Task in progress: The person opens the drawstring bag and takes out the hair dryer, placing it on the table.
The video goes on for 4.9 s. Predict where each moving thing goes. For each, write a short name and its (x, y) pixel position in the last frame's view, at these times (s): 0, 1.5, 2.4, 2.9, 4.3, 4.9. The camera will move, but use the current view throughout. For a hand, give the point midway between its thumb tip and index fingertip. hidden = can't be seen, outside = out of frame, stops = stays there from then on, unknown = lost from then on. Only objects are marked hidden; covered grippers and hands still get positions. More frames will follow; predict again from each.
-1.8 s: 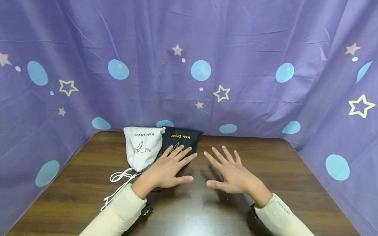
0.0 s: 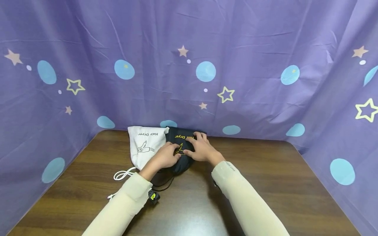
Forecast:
black drawstring bag: (182, 149) (189, 152) (198, 154) (203, 156) (223, 161) (223, 162)
left hand: (176, 151) (185, 155) (195, 159) (202, 161) (224, 169) (226, 170)
right hand: (180, 144) (188, 151) (198, 155) (204, 157) (225, 162) (227, 163)

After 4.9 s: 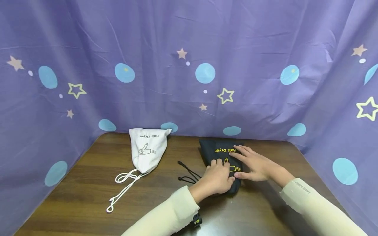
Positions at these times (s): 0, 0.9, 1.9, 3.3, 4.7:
black drawstring bag: (223, 163) (224, 163) (225, 160) (225, 149) (226, 151)
left hand: (227, 171) (222, 184) (223, 166) (223, 143) (222, 145)
right hand: (228, 164) (229, 173) (228, 171) (231, 142) (234, 140)

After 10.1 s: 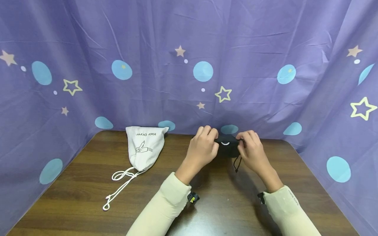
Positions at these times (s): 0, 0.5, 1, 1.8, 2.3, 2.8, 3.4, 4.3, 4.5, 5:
black drawstring bag: (225, 147) (225, 147) (226, 147) (225, 148) (225, 148) (225, 146) (225, 144) (220, 151) (220, 153) (218, 158)
pale lavender hair dryer: hidden hidden hidden hidden hidden hidden hidden (228, 165) (229, 168) (227, 180)
left hand: (210, 140) (209, 141) (210, 143) (205, 146) (204, 147) (201, 145) (202, 146) (203, 160) (203, 165) (206, 177)
right hand: (236, 140) (238, 140) (239, 141) (239, 147) (241, 148) (244, 147) (246, 145) (244, 157) (243, 162) (242, 172)

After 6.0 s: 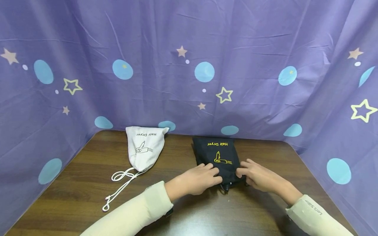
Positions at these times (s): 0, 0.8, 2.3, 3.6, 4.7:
pale lavender hair dryer: hidden hidden (226, 178) (231, 172) hidden
left hand: (208, 184) (201, 168) (194, 144) (183, 146) (185, 152)
right hand: (240, 177) (231, 191) (219, 174) (227, 170) (228, 169)

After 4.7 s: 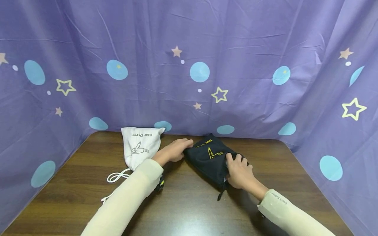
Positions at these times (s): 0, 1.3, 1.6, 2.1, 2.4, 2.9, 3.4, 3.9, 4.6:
left hand: (182, 152) (179, 150) (178, 150) (186, 156) (185, 155) (179, 154) (190, 162) (187, 162) (181, 163)
right hand: (224, 168) (228, 168) (233, 169) (231, 168) (232, 168) (236, 169) (234, 167) (235, 168) (234, 171)

